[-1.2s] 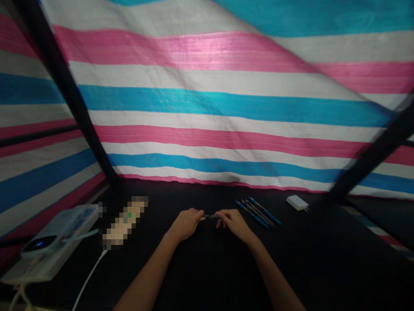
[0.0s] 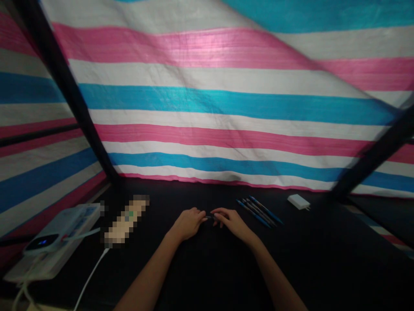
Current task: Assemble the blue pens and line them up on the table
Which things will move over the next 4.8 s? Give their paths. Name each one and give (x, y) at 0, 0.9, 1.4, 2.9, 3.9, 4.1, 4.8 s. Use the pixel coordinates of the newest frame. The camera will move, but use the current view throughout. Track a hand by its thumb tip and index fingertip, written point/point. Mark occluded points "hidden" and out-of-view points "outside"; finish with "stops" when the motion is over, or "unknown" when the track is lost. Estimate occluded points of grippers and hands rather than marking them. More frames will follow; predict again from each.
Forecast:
dark translucent pen: (210, 217) (210, 213) (212, 216) (211, 217) (212, 211) (223, 202) (229, 210)
left hand: (205, 219)/(203, 220) (203, 214)/(201, 216) (205, 217)/(203, 219) (206, 218)/(203, 219) (211, 220)/(209, 206) (203, 208)/(200, 192) (205, 211)/(204, 204)
right hand: (215, 216)/(211, 215) (222, 212)/(215, 211) (215, 219)/(211, 209) (215, 216)/(213, 217) (216, 214)/(210, 207) (225, 206)/(220, 200) (223, 207)/(229, 217)

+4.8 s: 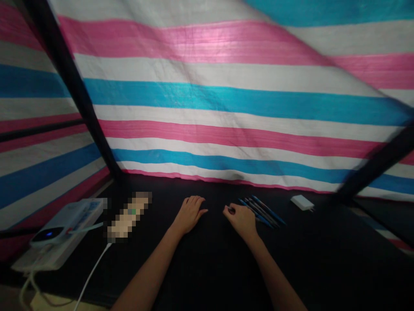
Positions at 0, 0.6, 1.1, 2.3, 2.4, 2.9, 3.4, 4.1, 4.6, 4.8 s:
dark translucent pen: (231, 209) (234, 209) (235, 205) (213, 213) (212, 213) (211, 210) (211, 210) (213, 211) (211, 211) (211, 206)
left hand: (207, 210)/(207, 202) (208, 211)/(206, 209) (208, 211)/(206, 210) (208, 214)/(210, 209) (207, 214)/(207, 212) (201, 209)/(203, 211) (201, 208)/(202, 211) (202, 209)/(203, 211) (202, 209)/(202, 211) (199, 205)/(199, 207)
right hand: (226, 206)/(231, 215) (229, 205)/(232, 213) (236, 206)/(236, 206) (215, 215)/(213, 214) (213, 215)/(211, 215) (216, 212)/(215, 209) (218, 209)/(214, 208) (216, 213)/(212, 205) (217, 212)/(212, 207) (225, 208)/(219, 207)

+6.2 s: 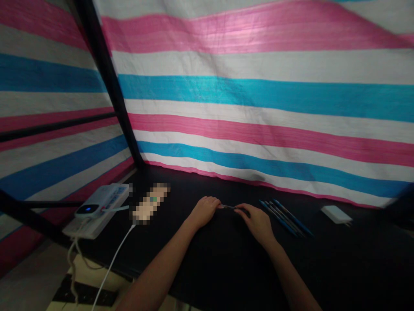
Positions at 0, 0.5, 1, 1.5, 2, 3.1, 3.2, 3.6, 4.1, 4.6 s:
dark translucent pen: (229, 207) (229, 207) (229, 207) (231, 207) (227, 208) (243, 214) (241, 215) (243, 214) (236, 215) (237, 220)
blue pen: (279, 219) (279, 219) (279, 219) (279, 219) (279, 219) (279, 219) (279, 219) (279, 219) (279, 219) (270, 211)
left hand: (221, 207)/(220, 207) (225, 208)/(223, 198) (222, 206)/(224, 207) (224, 208)/(224, 207) (224, 211)/(227, 210) (225, 209)/(223, 204) (225, 209)/(223, 204) (225, 208)/(222, 205) stops
right hand: (237, 210)/(235, 209) (236, 209)/(233, 209) (236, 208)/(233, 209) (237, 208)/(234, 212) (232, 212)/(229, 207) (236, 210)/(242, 220) (232, 211)/(240, 220) (234, 210)/(240, 219) (230, 214)/(231, 212) (279, 217)/(281, 216)

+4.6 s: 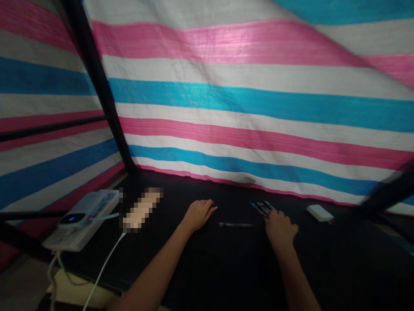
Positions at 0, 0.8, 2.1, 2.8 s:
blue pen: (261, 213) (224, 214) (225, 214) (222, 209)
left hand: (216, 208)/(213, 207) (218, 213)/(214, 215) (219, 216)/(215, 216) (215, 210)/(211, 211)
right hand: (269, 218)/(272, 217) (228, 215)/(225, 216) (226, 216)/(222, 211) (235, 212)/(229, 211)

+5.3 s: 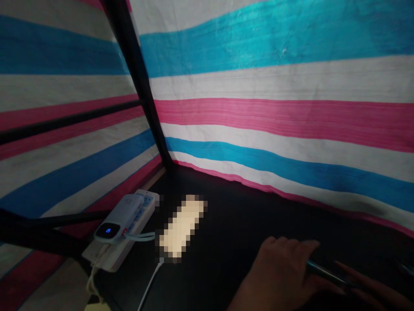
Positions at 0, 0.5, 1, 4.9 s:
left hand: (328, 280)/(316, 257) (316, 271)/(309, 265) (324, 283)/(326, 278) outside

